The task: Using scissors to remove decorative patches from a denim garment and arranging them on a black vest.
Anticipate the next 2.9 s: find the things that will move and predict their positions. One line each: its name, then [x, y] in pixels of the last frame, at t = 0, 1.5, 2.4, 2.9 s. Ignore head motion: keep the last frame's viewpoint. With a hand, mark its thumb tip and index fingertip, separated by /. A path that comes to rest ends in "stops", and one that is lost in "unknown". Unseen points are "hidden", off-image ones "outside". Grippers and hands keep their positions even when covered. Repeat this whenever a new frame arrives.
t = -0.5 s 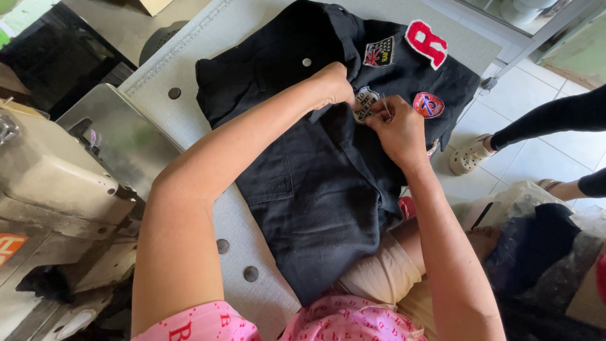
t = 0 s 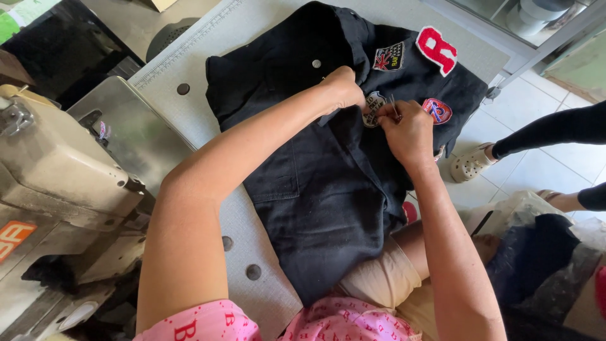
small metal thread scissors: [394, 110] [379, 100] [399, 99] [402, 99]
left hand: [368, 111]/[349, 91] [358, 101]/[355, 86] [362, 104]/[358, 85] [380, 99]/[371, 74]
right hand: [380, 120]/[383, 114] [380, 110]/[384, 107] [377, 106]/[378, 103] [378, 105]/[378, 101]

